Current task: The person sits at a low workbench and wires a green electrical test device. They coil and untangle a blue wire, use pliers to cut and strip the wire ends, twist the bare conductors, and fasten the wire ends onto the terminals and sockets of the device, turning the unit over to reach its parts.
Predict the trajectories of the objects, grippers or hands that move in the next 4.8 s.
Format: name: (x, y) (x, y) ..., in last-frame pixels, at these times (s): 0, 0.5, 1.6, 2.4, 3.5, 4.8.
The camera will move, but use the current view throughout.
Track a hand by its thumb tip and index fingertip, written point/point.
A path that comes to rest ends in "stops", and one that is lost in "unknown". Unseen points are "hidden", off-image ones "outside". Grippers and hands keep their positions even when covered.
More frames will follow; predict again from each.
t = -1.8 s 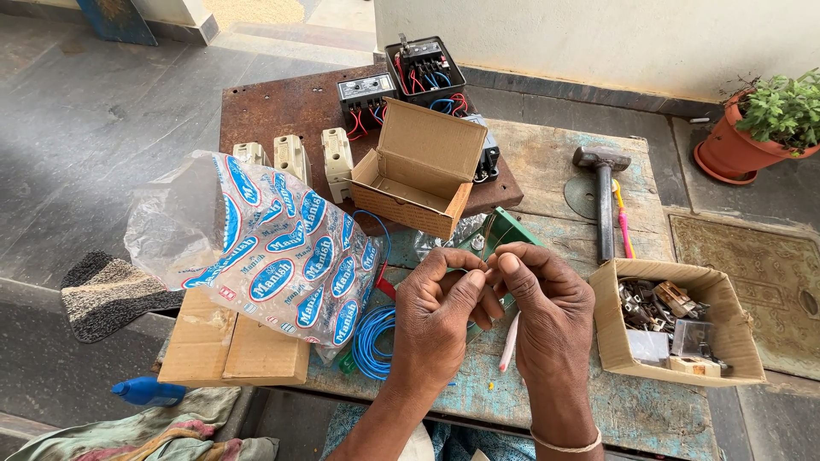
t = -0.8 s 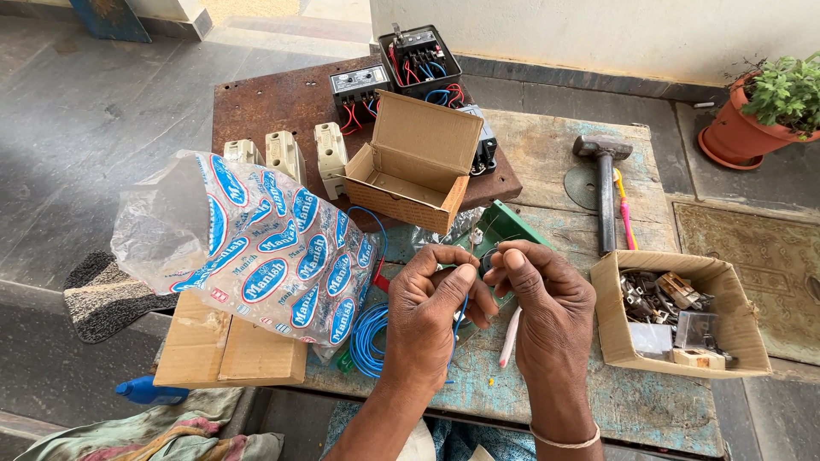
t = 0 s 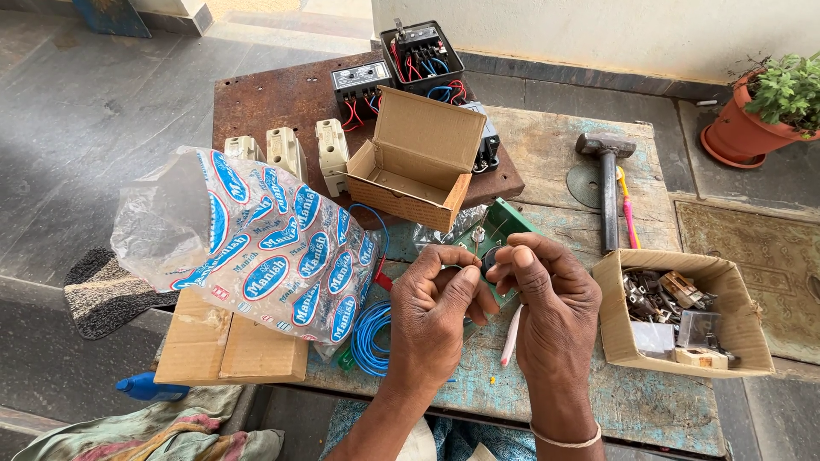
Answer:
left hand: (473, 269)/(482, 267) (469, 267)/(477, 264) (465, 265)/(469, 262) stops
right hand: (524, 256)/(514, 241) (520, 257)/(509, 256) (499, 261)/(490, 256) stops

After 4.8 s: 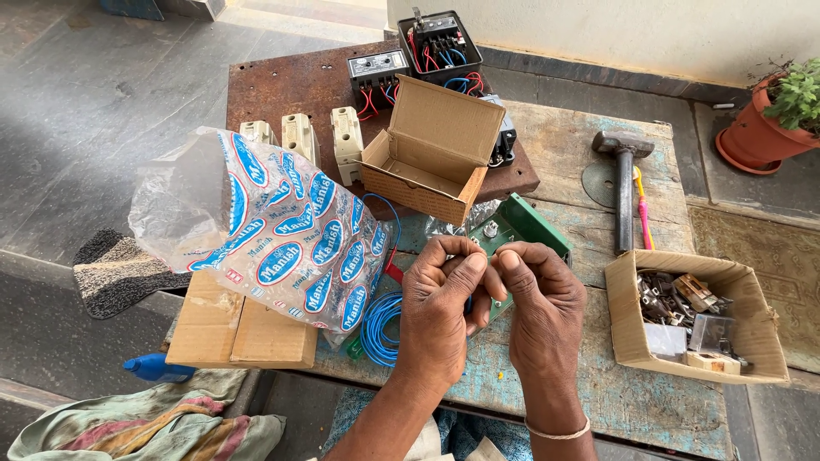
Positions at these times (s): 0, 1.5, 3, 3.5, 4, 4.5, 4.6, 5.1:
short blue wire piece: (469, 305) (464, 307) (524, 282) (569, 275) (576, 278) (565, 297) (546, 289) (551, 280)
thin bare copper wire strand: hidden hidden hidden hidden hidden hidden (760, 204) (682, 249)
left hand: (479, 255)/(480, 258) (468, 252)/(474, 257) (519, 288)/(524, 299) (535, 293)/(538, 316) (539, 299)/(539, 319) (524, 316)/(521, 337) (502, 313)/(503, 332) (514, 307)/(515, 314)
right hand: (511, 261)/(503, 254) (537, 258)/(510, 243) (571, 230)/(554, 244) (639, 195)/(624, 212) (663, 182)/(651, 197) (762, 166)/(744, 176) outside/(813, 168) (725, 209)/(705, 223)

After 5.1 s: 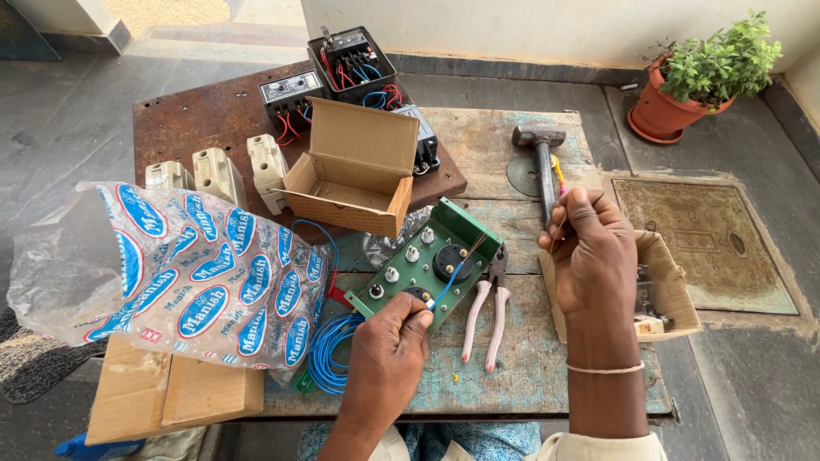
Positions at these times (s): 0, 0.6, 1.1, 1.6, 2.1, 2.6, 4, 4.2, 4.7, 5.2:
short blue wire piece: (448, 284) (474, 276) (440, 337) stops
thin bare copper wire strand: (559, 228) (476, 265) (453, 253) (423, 261) (407, 293) (415, 293) (426, 274) (419, 322) (424, 284) (426, 293)
left hand: (432, 314)/(435, 320) (472, 281)/(476, 267) (427, 274)/(432, 283) (392, 273)/(392, 267) (371, 293)/(387, 287) (396, 310)/(405, 305) (389, 311)/(405, 296) (386, 307)/(396, 298) (409, 304)/(411, 298) (399, 317)/(413, 308)
right hand: (581, 188)/(570, 202) (490, 229)/(482, 242) (484, 245)/(489, 211) (467, 260)/(447, 282) (450, 275)/(426, 308) (443, 265)/(416, 283) (440, 260)/(410, 254) (467, 298)/(462, 334) (456, 271)/(418, 271) (430, 291)/(429, 290)

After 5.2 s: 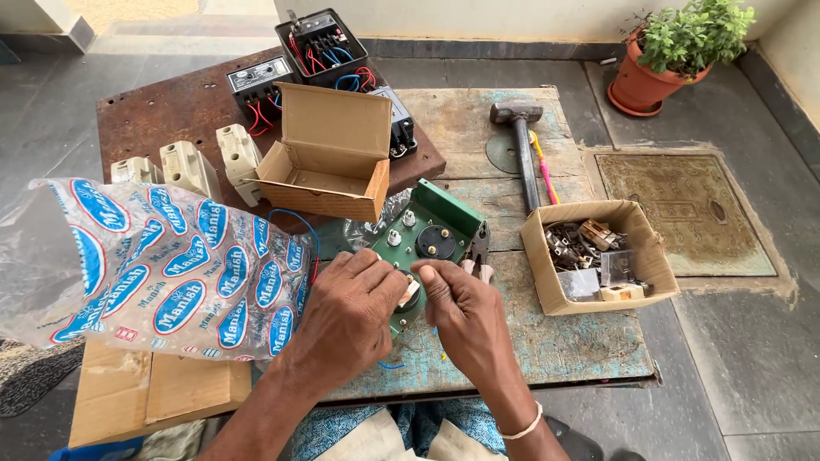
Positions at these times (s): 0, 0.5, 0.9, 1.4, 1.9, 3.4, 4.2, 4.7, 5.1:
thin bare copper wire strand: (414, 278) (422, 270) (415, 290) (408, 293) (394, 287) (430, 272) (431, 290) (438, 281) (453, 273)
left hand: (387, 302)/(400, 292) (384, 285)/(380, 287) (389, 313)/(393, 307) (381, 304)/(391, 290) (379, 266)/(377, 265) (404, 295)/(394, 302) (388, 282)/(385, 281) (407, 308)/(405, 301) (397, 301)/(398, 295)
right hand: (417, 277)/(418, 276) (461, 263)/(441, 276) (427, 250)/(402, 240) (426, 289)/(422, 325) (442, 259)/(433, 288) (491, 258)/(467, 273) (461, 279)/(446, 310) (486, 239)/(456, 251) (509, 240)/(510, 287)

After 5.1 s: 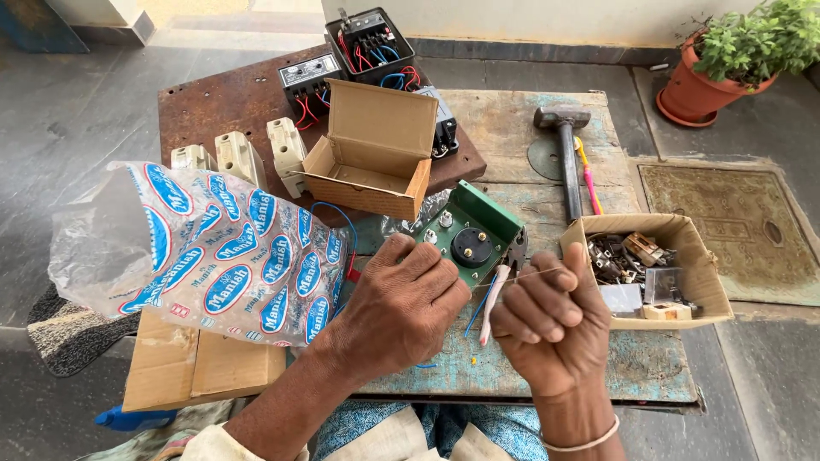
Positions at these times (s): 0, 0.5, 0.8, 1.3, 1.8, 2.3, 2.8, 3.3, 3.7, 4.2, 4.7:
thin bare copper wire strand: (515, 278) (485, 285) (484, 287) (473, 293) (500, 273) (505, 279) (493, 290) (503, 283) (491, 290) stops
left hand: (452, 299)/(453, 293) (456, 307)/(458, 301) (454, 309)/(444, 309) (447, 297)/(443, 291) (454, 271)/(443, 243) (478, 297)/(472, 299) (476, 302)/(471, 302) (473, 308)/(472, 308) (469, 311)/(463, 310) (475, 304)/(469, 264) (473, 298)/(483, 288)
right hand: (580, 252)/(578, 301) (531, 247)/(502, 238) (544, 251)/(513, 270) (514, 285)/(500, 301) (543, 267)/(544, 302) (528, 299)/(512, 332) (509, 297)/(502, 318) (528, 272)/(502, 292) (512, 286)/(488, 305) (519, 275)/(513, 314) (512, 284)/(507, 325)

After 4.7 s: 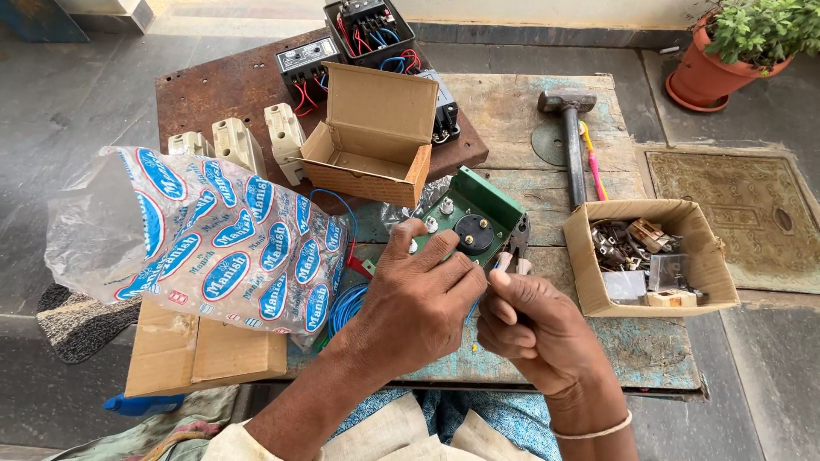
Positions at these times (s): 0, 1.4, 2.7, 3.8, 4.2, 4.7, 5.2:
thin bare copper wire strand: (488, 279) (466, 266) (471, 263) (474, 266) (467, 261) stops
left hand: (468, 287)/(477, 276) (451, 268)/(450, 268) (450, 265)/(448, 261) (453, 265)/(451, 264) (444, 263)/(441, 257) (442, 265)/(439, 261) (441, 264)/(439, 263)
right hand: (507, 271)/(503, 312) (517, 271)/(507, 267) (528, 261)/(488, 282) (499, 279)/(494, 281) (485, 273)/(519, 250) (512, 266)/(500, 251) (523, 272)/(492, 276)

